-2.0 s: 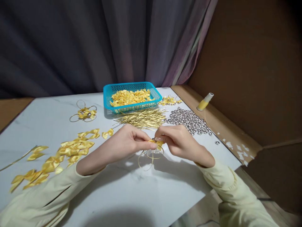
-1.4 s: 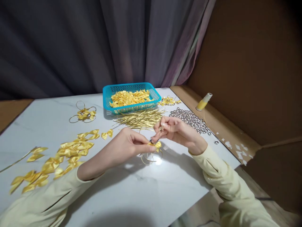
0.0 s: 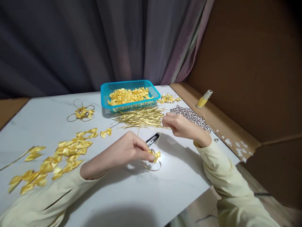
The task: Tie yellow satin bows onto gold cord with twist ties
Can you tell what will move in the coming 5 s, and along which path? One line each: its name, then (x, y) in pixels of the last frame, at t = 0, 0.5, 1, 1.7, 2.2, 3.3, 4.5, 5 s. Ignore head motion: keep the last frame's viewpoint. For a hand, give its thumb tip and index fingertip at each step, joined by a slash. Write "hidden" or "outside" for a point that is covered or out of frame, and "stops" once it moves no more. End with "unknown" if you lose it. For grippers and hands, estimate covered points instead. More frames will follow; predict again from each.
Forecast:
yellow satin bow with bell and gold cord loop: (155, 156) (156, 154) (154, 142) (155, 149) (155, 144) (152, 144) (143, 149) (137, 145)
needle with thin thread: (162, 127) hidden hidden (161, 123) (163, 119) (171, 106) hidden hidden
left hand: (155, 157)/(156, 161) (157, 154)/(157, 160) (158, 144)/(155, 151) (157, 150)/(155, 157) (158, 148)/(150, 158) (156, 150)/(156, 136) (148, 143)/(149, 145) (144, 131)/(149, 142)
right hand: (177, 127)/(171, 130) (174, 123)/(169, 128) (175, 115)/(172, 120) (172, 117)/(169, 122) (169, 116)/(167, 120) (175, 97)/(174, 103) unknown

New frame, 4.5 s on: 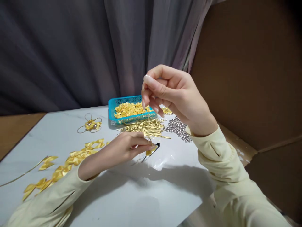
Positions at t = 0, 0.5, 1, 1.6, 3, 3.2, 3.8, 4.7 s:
yellow satin bow with bell and gold cord loop: (149, 152) (145, 148) (138, 151) (138, 151) (146, 153) (147, 154) (147, 149) (147, 148)
black thread snips: (152, 151) (152, 151) (158, 148) (164, 144) (161, 147) (162, 147) (162, 144) (162, 143)
left hand: (153, 147)/(154, 150) (150, 137)/(154, 146) (142, 138)/(143, 152) (136, 135)/(138, 150) (145, 145)/(147, 159) (146, 145)/(148, 158) (147, 143)/(151, 153) (148, 138)/(152, 148)
right hand: (147, 78)/(150, 91) (162, 118)/(162, 118) unknown

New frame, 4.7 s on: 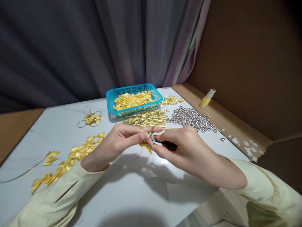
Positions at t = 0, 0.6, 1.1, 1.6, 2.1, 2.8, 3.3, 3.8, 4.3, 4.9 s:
yellow satin bow with bell and gold cord loop: (146, 146) (145, 143) (145, 143) (146, 141) (147, 148) (147, 165) (142, 158) (138, 157) (139, 158) (140, 151)
black thread snips: (163, 143) (164, 142) (163, 143) (169, 142) (174, 146) (177, 152) stops
left hand: (147, 135)/(152, 146) (147, 129)/(152, 139) (149, 130)/(154, 139) (147, 129)/(154, 137) (148, 128)/(150, 133) (124, 148)/(111, 156) (137, 153)/(142, 158) (139, 149)/(140, 164) (139, 153)/(142, 163) (141, 149)/(144, 151)
right hand: (154, 145)/(162, 156) (158, 145)/(166, 151) (156, 147)/(164, 153) (164, 145)/(168, 149) (174, 148)/(177, 151) (156, 170)/(151, 158) (153, 162)/(144, 158) (144, 154)/(142, 144) (144, 161)/(142, 150) (147, 155)/(143, 147)

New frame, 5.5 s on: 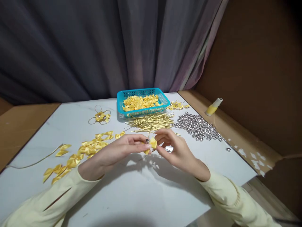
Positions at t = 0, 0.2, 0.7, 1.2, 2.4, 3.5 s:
yellow satin bow with bell and gold cord loop: (151, 145) (149, 140) (147, 140) (148, 143) (153, 146) (151, 156)
left hand: (152, 146)/(152, 149) (150, 141)/(150, 143) (146, 134)/(145, 139) (151, 138)/(152, 140) (149, 141)/(146, 144) (144, 155)/(145, 158)
right hand: (157, 148)/(155, 137) (157, 149)/(158, 136) (162, 146)/(162, 140) (162, 143)/(162, 132) (156, 151)/(157, 149) (152, 157)/(154, 158)

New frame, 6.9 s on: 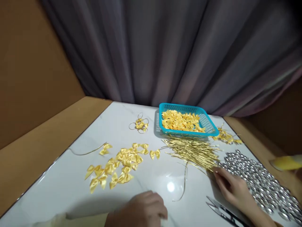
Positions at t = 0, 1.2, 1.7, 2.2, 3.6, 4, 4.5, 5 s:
needle with thin thread: hidden (183, 163) (189, 171) (199, 174) (215, 185) (215, 179) (214, 175) (213, 175)
right hand: (217, 176)/(212, 174) (181, 164)/(184, 165) (189, 170)/(194, 175) (204, 185)/(205, 192) (224, 189)/(214, 190) (221, 183)/(212, 184) (216, 178)/(210, 185) (220, 180)/(214, 183)

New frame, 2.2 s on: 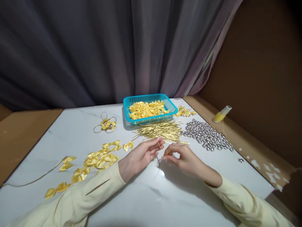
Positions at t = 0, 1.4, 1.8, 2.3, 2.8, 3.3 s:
needle with thin thread: (160, 151) (173, 153) (172, 149) (171, 146) stops
left hand: (161, 139)/(163, 140) (174, 153)/(174, 158) (172, 151)/(173, 155) (171, 146)/(173, 148) stops
right hand: (164, 157)/(166, 161) (179, 153)/(174, 157) (177, 150)/(171, 154) (172, 148)/(170, 155) (175, 148)/(172, 152) (176, 145)/(169, 144)

